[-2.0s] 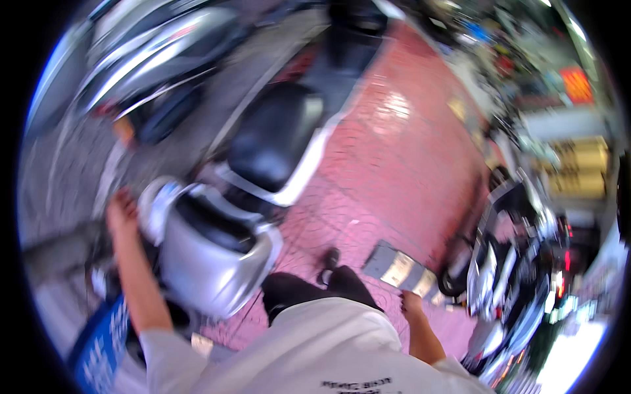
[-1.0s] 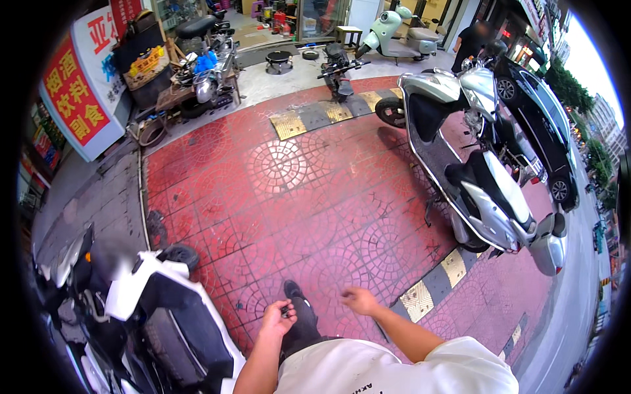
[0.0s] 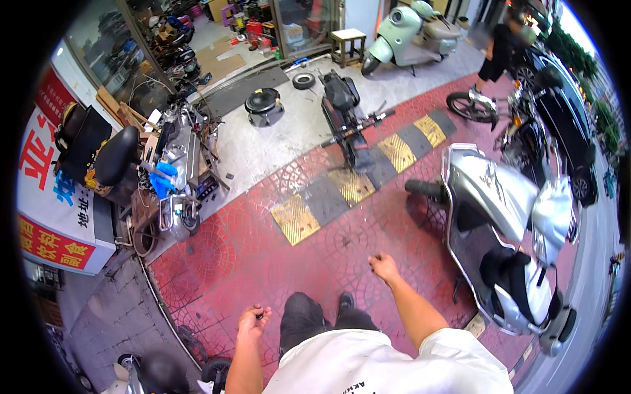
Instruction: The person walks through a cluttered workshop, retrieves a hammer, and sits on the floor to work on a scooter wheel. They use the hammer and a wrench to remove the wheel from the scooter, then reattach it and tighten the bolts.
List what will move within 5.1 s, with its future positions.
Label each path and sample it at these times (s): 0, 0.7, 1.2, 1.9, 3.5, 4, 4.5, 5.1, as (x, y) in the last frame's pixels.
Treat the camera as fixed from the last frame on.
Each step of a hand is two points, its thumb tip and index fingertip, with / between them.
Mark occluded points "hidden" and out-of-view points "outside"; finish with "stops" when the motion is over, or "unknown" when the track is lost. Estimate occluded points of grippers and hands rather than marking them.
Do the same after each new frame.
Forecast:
left hand: (262, 311)/(257, 306) (218, 151)/(220, 149) (206, 137)/(209, 135) (208, 90)/(209, 91) (129, 68)/(128, 71) (114, 75)/(113, 78) stops
right hand: (370, 260)/(373, 261) (363, 183)/(364, 189) (318, 88)/(318, 92) (300, 68)/(299, 70) (210, 44)/(212, 47) (158, 65)/(160, 67) (126, 96)/(127, 99) (129, 90)/(130, 93)

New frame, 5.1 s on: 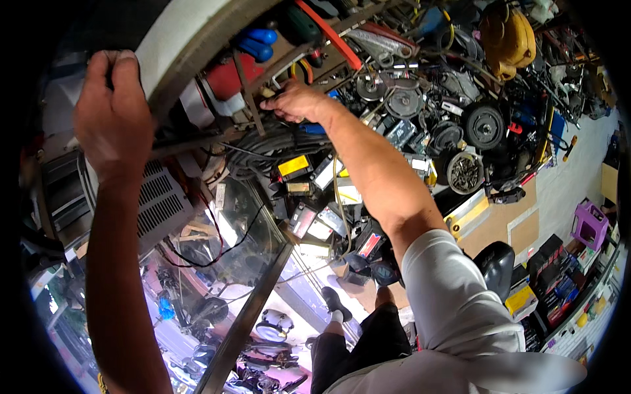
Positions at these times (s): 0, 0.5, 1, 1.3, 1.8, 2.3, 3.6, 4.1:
ball-peen hammer with wooden handle: (269, 94) (314, 128) (377, 165) (394, 90) (349, 106) (392, 60) (433, 292) (395, 383)
left hand: (125, 55)/(126, 64) (106, 53)/(103, 41) unknown
right hand: (261, 105)/(267, 100) (324, 161)/(327, 153) (374, 143)/(370, 135) (395, 56)/(390, 64) (343, 87)/(351, 68) (383, 58)/(387, 52) (424, 279)/(419, 282) (380, 374)/(380, 372)

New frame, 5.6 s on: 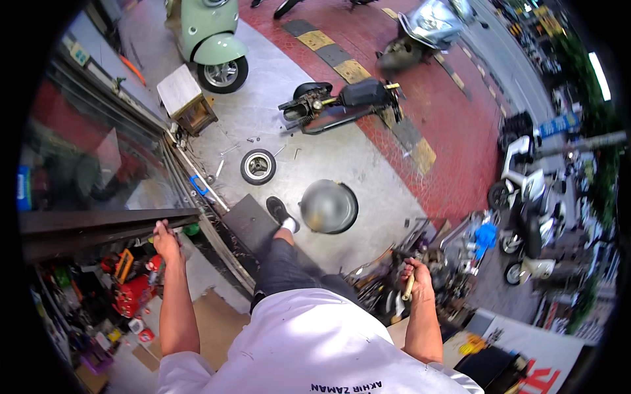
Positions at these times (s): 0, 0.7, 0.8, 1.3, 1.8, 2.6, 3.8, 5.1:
ball-peen hammer with wooden handle: (410, 280) (311, 165) (301, 165) (286, 192) (288, 186) (305, 198) stops
long dark steel punch rod: (170, 231) (251, 177) (251, 177) (260, 156) (240, 163) (243, 195) (253, 217) (266, 182)
small scooter wheel with silver rim: (258, 166) (258, 166) (258, 166) (258, 166) (258, 166) (257, 168) (280, 189) (279, 185)
left hand: (159, 222)/(168, 221) (252, 167)/(258, 170) (253, 168)/(259, 169) (263, 150)/(261, 155) (242, 156)/(241, 162) (245, 186)/(251, 188) (248, 216)/(251, 213) (264, 178)/(266, 181)
right hand: (409, 259)/(406, 262) (294, 155)/(296, 153) (289, 158)/(291, 156) (287, 189)/(287, 189) (295, 190)/(292, 187) (266, 181)/(260, 178) (293, 193)/(283, 193) (302, 199)/(301, 190)

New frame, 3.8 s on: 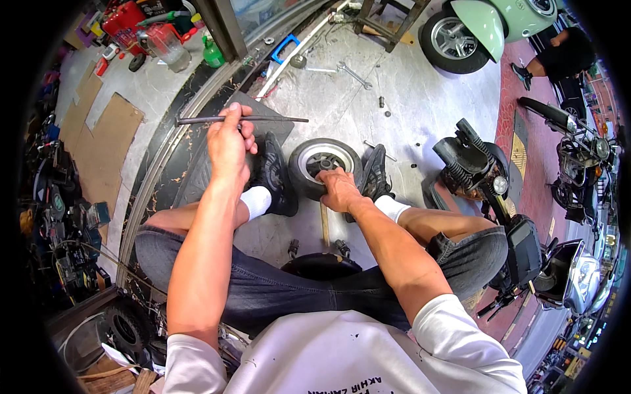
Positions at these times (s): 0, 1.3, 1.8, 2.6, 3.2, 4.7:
ball-peen hammer with wooden handle: (325, 225) (330, 217) (358, 225) (408, 144) (331, 234) (335, 204)
long dark steel punch rod: (242, 119) (333, 125) (339, 124) (347, 120) (314, 106) (316, 116)
small scooter wheel with silver rim: (325, 168) (335, 154) stops
left hand: (237, 104)/(249, 111) (336, 129)/(331, 138) (346, 133)/(341, 136) (352, 123)/(345, 127) (313, 73)/(307, 93) (320, 75)/(309, 88)
right hand: (326, 197)/(320, 180) (321, 217)/(335, 211) (373, 239)/(371, 239) (412, 168)/(403, 160) (337, 240)/(340, 237) (315, 230)/(322, 217)

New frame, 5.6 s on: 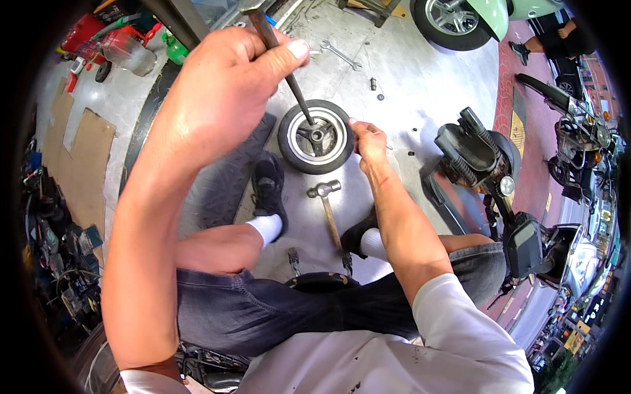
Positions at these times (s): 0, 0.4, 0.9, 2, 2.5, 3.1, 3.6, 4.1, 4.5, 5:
long dark steel punch rod: (283, 67) (317, 51) (354, 181) (355, 213) stops
small metal wheel bearing: hidden hidden (355, 59) (286, 104) (332, 139) hidden hidden hidden (332, 73) (354, 127)
left hand: (303, 47)/(295, 71) (333, 60)/(320, 80) (320, 69)/(334, 68) (323, 79)/(318, 99) (315, 66)/(304, 85) (309, 69)/(300, 88) (290, 65)/(284, 85) (286, 70)/(287, 83) (299, 54)/(296, 82) (309, 67)/(294, 81)
right hand: (356, 119)/(356, 125) (345, 74)/(337, 79) (350, 168)/(341, 176) (310, 118)/(308, 121) (337, 150)/(338, 150) (277, 143)/(302, 141) (274, 143)/(296, 141) (289, 137)/(298, 136) (285, 99)/(298, 84) (329, 137)/(342, 132)

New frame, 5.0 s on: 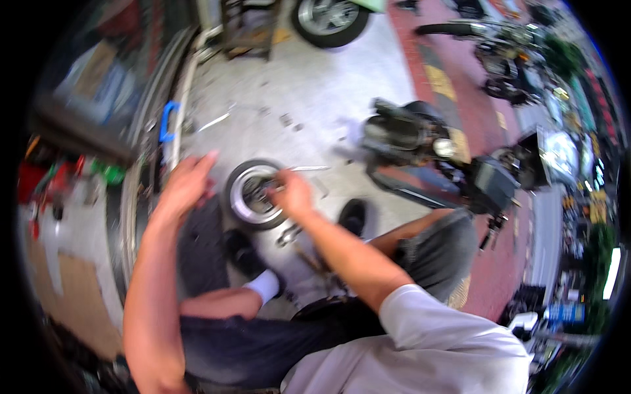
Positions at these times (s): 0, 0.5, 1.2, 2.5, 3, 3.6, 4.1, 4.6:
small scooter wheel with silver rim: (259, 194) (259, 194) (259, 194) (259, 194) (258, 195) (241, 192) (233, 195) (230, 179)
small metal wheel bearing: (270, 187) (247, 195) (248, 195) (243, 194) (250, 198) hidden hidden hidden
left hand: (212, 153)/(208, 167) (221, 155)/(219, 169) (217, 159)/(213, 173) (208, 168)/(209, 178) (213, 172)/(206, 180) (244, 197)/(219, 185) (235, 191)/(206, 180) (225, 148)/(198, 161)
right hand: (265, 192)/(274, 181) (260, 199)/(263, 189) (261, 192)/(273, 188) (263, 195)/(277, 192) (287, 186)/(292, 194) (251, 186)/(254, 195) (247, 178)/(241, 179) (255, 239)/(254, 230)

